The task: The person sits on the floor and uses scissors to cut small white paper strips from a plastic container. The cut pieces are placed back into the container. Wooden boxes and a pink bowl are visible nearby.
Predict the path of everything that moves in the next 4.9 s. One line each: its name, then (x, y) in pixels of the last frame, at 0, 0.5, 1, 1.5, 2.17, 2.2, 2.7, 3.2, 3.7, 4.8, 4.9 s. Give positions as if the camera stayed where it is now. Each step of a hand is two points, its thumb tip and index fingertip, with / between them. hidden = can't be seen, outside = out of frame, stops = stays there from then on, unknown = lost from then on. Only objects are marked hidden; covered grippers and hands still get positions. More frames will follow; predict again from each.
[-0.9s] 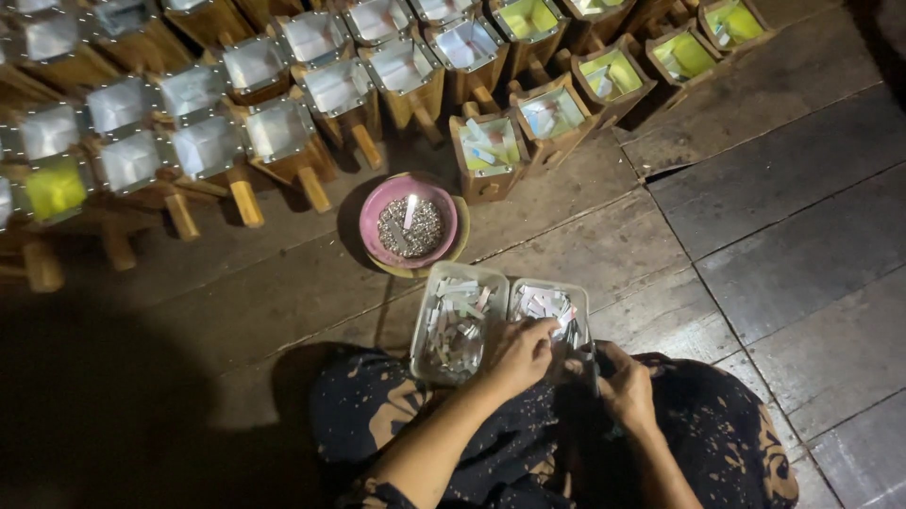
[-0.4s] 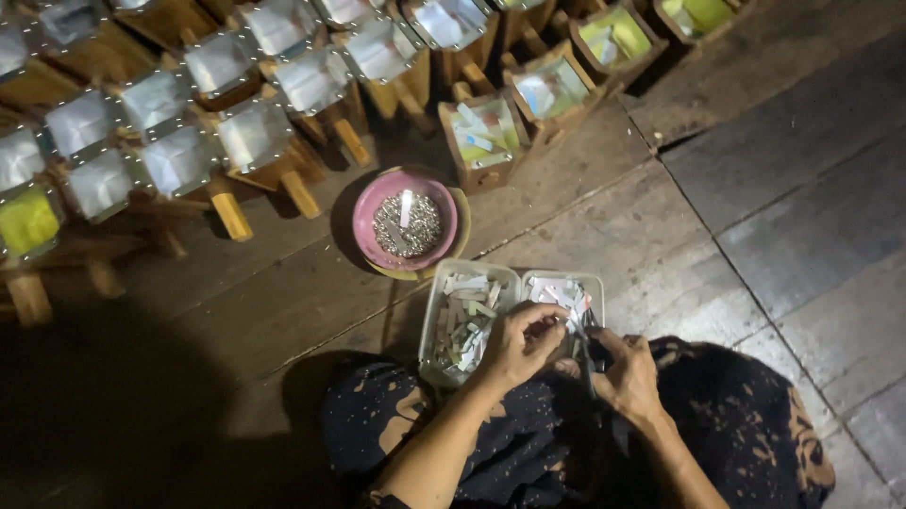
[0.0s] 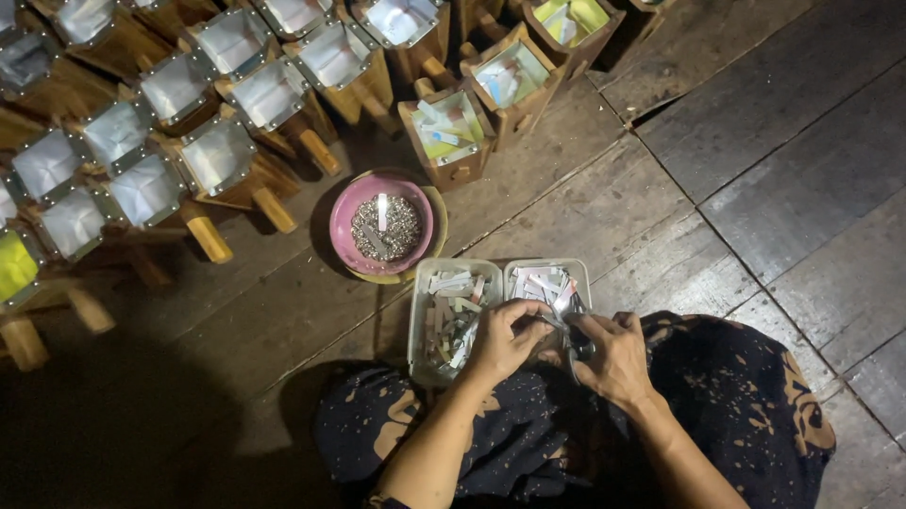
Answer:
small white paper strip: (551, 315) (549, 317) (549, 316) (553, 312) (545, 310) (545, 310) (542, 310) stops
left hand: (549, 323)/(552, 314) (557, 329)/(554, 320) (554, 328)/(554, 321) (553, 320)/(548, 312) (546, 321)/(545, 295) (545, 321)/(545, 296) (544, 325)/(542, 302) (543, 320)/(532, 300) (535, 306)/(532, 300) (543, 327)/(535, 298) (544, 326)/(534, 297)
right hand: (552, 363)/(570, 330) (559, 354)/(570, 327) (553, 355)/(564, 326) (551, 349)/(566, 319) (554, 365)/(566, 329) (555, 365)/(566, 330) (557, 367)/(567, 332) (553, 360)/(561, 325) (537, 350)/(547, 329) (556, 362)/(565, 328) (556, 360)/(564, 329)

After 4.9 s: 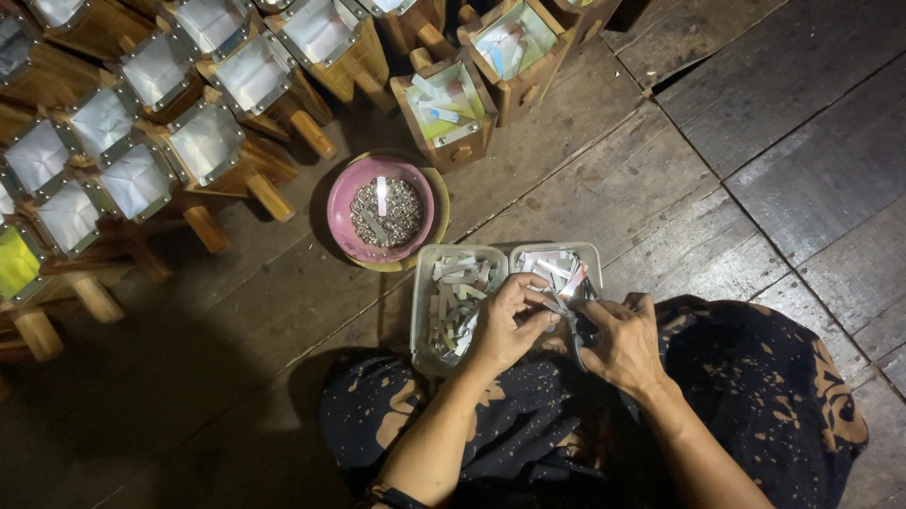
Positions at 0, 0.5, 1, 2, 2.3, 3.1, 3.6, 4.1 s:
metal scissors with dark handles: (569, 314) (570, 315) (576, 313) (572, 321) (572, 321) (603, 304) stops
left hand: (556, 314)/(546, 283) (556, 315)/(545, 284) (555, 310)/(539, 285) (550, 320)/(545, 293) (551, 320)/(547, 293) (547, 332)/(548, 328) (565, 338)/(565, 340) (557, 314)/(556, 297)
right hand: (568, 347)/(577, 316) (565, 345)/(573, 313) (573, 347)/(577, 312) (570, 348)/(571, 315) (581, 347)/(574, 316) (594, 321)/(609, 291) (593, 321)/(606, 290) (592, 333)/(603, 301)

